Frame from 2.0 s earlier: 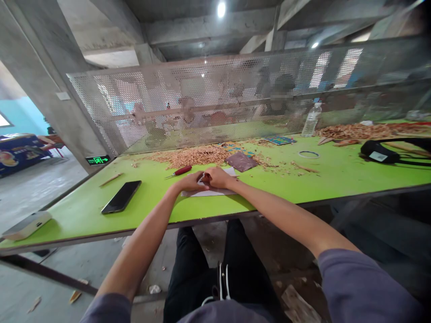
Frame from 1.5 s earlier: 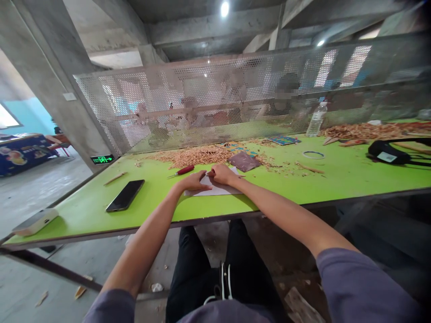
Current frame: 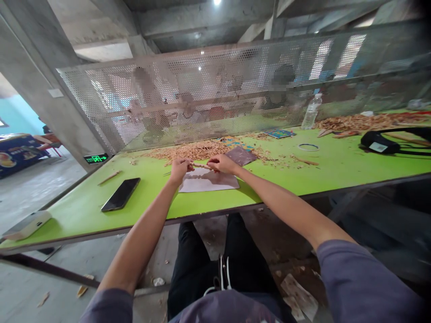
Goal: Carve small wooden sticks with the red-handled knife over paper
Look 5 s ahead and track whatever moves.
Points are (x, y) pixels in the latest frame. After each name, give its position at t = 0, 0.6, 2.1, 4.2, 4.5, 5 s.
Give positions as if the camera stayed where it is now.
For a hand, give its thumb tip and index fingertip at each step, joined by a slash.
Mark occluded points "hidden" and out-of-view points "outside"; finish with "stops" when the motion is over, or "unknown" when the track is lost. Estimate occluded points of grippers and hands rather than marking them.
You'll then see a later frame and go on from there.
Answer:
left hand: (190, 161)/(194, 162) (188, 156)/(191, 163) (196, 164)/(196, 164) (199, 156)/(198, 156) (198, 155)/(196, 155) (201, 163)/(197, 160)
right hand: (208, 166)/(208, 168) (205, 167)/(203, 167) (208, 168)/(205, 166) (220, 171)/(222, 165) (219, 167)/(220, 164) (211, 164)/(209, 164)

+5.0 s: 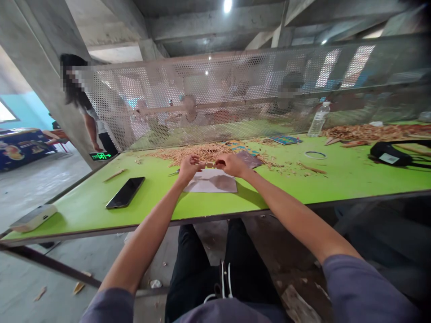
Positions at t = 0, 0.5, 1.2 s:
small carved wooden stick: (209, 165) (209, 176) (206, 176)
left hand: (207, 165)/(203, 162) (210, 182)/(209, 174) (209, 183)/(208, 174)
right hand: (216, 167)/(214, 167) (215, 176)/(215, 177) (215, 177)/(217, 177)

